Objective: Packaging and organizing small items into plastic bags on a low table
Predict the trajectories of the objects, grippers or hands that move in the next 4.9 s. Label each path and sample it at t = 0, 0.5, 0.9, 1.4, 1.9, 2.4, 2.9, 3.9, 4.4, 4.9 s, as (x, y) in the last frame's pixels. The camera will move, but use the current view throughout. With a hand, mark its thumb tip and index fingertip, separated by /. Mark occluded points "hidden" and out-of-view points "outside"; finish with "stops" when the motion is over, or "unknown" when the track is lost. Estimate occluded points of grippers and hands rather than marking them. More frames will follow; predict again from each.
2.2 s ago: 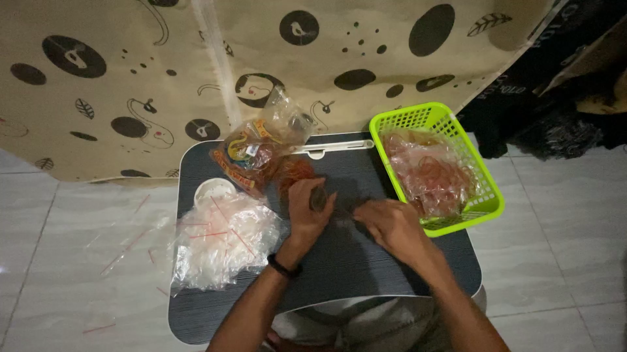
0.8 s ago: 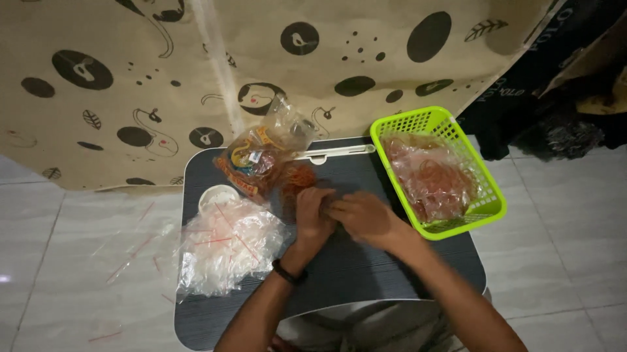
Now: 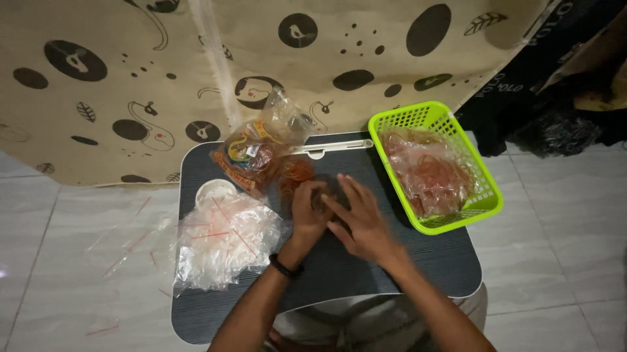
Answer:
right hand: (328, 222)/(321, 197) (337, 209)/(326, 197) (349, 243)/(345, 234) (353, 220)/(352, 216) (331, 221)/(321, 213) (339, 218)/(318, 208) (342, 242)/(345, 229) (357, 240)/(358, 238) (350, 239)/(352, 239) (371, 222)/(366, 220)

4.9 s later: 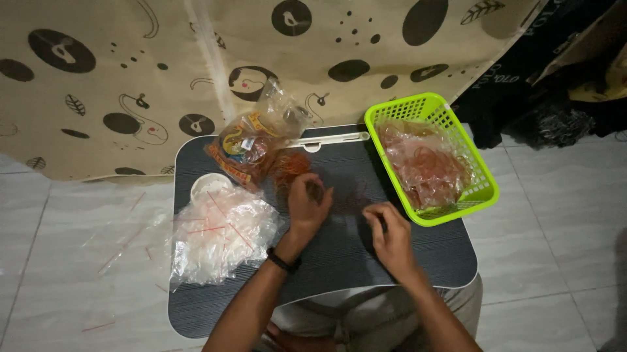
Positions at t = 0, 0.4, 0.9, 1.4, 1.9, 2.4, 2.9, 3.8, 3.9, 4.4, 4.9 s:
right hand: (370, 213)/(364, 211) (330, 195)/(324, 173) (330, 205)/(309, 184) (350, 197)/(340, 183) (336, 213)/(338, 187) (345, 216)/(331, 209) (334, 194)/(333, 194) (348, 205)/(326, 194) (346, 207)/(323, 195) (356, 191)/(352, 179) (353, 198)/(353, 196)

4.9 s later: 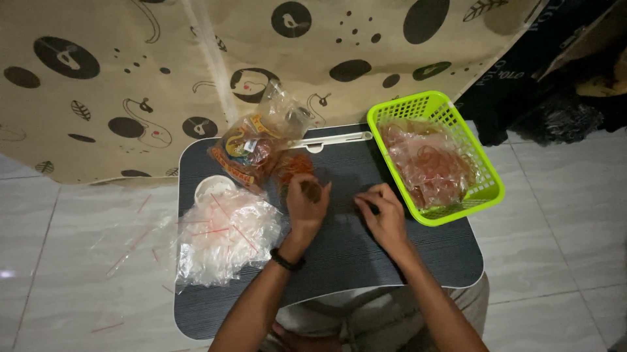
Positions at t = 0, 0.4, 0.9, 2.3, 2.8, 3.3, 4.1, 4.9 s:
small clear zip bag of rubber bands: (312, 191) (315, 193) (318, 193) (326, 198) (312, 194) (312, 194) (323, 197) (315, 193)
left hand: (329, 183)/(312, 177) (332, 186)/(316, 178) (330, 190)/(317, 177) (335, 193)/(330, 182) (327, 186)/(315, 178) stops
right hand: (355, 198)/(356, 196) (339, 191)/(336, 188) (331, 190)/(324, 188) (329, 213)/(317, 201) (352, 218)/(356, 196) (348, 206)/(344, 204) (328, 213)/(320, 205) (359, 224)/(357, 212)

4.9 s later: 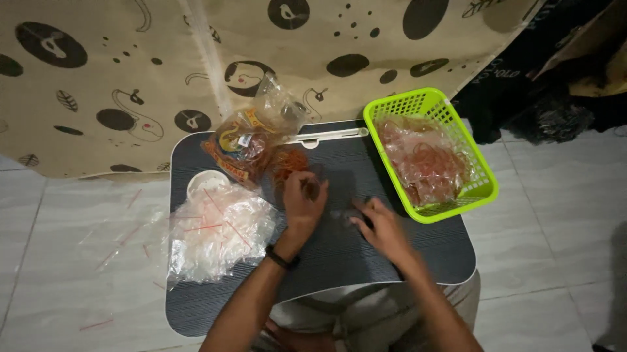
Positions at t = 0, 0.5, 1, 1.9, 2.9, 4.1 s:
small clear zip bag of rubber bands: (311, 189) (312, 190) (318, 192) (320, 191) (314, 191) (325, 193)
left hand: (326, 182)/(313, 176) (325, 181)/(313, 175) (330, 185)/(319, 177) (330, 193)/(323, 182) (326, 184)/(314, 177) (335, 195)/(329, 185)
right hand: (354, 220)/(352, 209) (353, 210)/(353, 208) (338, 202)/(336, 203) (323, 203)/(323, 205) (354, 214)/(348, 210) (331, 218)/(320, 203)

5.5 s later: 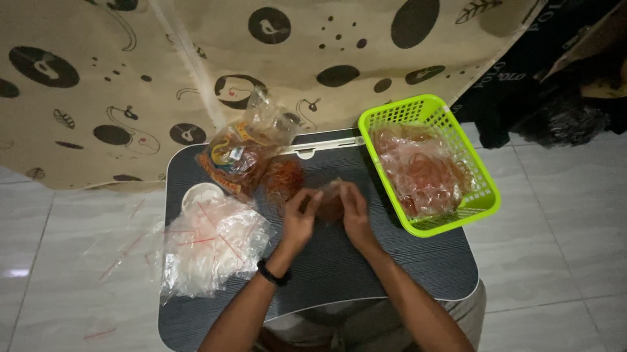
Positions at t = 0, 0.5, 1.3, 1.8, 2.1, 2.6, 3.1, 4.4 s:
small clear zip bag of rubber bands: (329, 202) (329, 203) (334, 202) (336, 203) (335, 201) (334, 204) (335, 201) (415, 137)
left hand: (321, 192)/(324, 196) (314, 195)/(322, 198) (335, 199)/(329, 184) (328, 193)/(337, 198) (321, 192)/(331, 199) (325, 197)/(333, 198) (328, 192)/(334, 199) (329, 181)/(333, 191)
right hand: (343, 185)/(331, 185) (340, 188)/(334, 190) (347, 189)/(338, 194) (352, 190)/(342, 196) (352, 187)/(340, 195) (343, 192)/(335, 197) (345, 190)/(336, 198) (221, 255)/(208, 223)

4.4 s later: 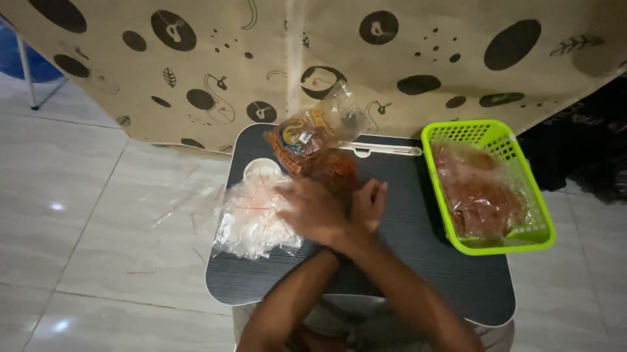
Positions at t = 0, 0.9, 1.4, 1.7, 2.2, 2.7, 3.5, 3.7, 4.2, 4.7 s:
small empty clear zip bag: hidden (394, 161) (396, 173) (387, 171) (388, 179) (392, 178) (382, 191) (382, 195) (383, 198) (359, 181)
left hand: (383, 183)/(384, 195) (376, 187)/(385, 176) (379, 184)/(380, 187) (378, 188)/(378, 191) (380, 187)/(388, 191) (381, 186)/(379, 192) (375, 213)/(385, 176) (379, 210)/(385, 185) (378, 209)/(385, 192) (371, 189)/(370, 174)
right hand: (279, 226)/(272, 195) (404, 174)/(402, 176) (394, 187)/(414, 180) (384, 187)/(390, 183) (386, 186)/(388, 184) (392, 187)/(392, 187) (384, 200)/(382, 200) (392, 202)/(390, 200) (388, 215)/(379, 200) (398, 202)/(390, 188)

